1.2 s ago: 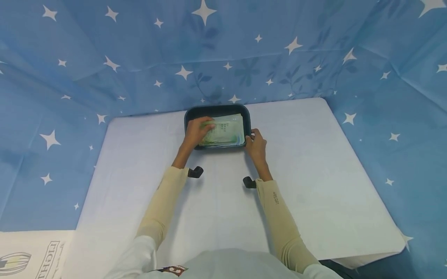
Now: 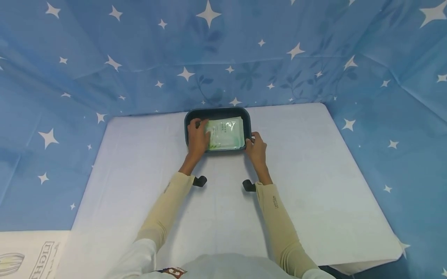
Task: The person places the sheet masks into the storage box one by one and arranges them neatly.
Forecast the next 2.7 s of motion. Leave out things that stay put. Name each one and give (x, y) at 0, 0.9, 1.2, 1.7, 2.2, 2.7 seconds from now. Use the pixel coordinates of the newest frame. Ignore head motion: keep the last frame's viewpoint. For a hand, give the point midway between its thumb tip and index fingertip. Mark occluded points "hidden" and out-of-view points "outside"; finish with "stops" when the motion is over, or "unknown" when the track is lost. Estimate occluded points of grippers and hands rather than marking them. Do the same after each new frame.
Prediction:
left hand: (211, 125) (211, 129) (209, 128) (190, 136) stops

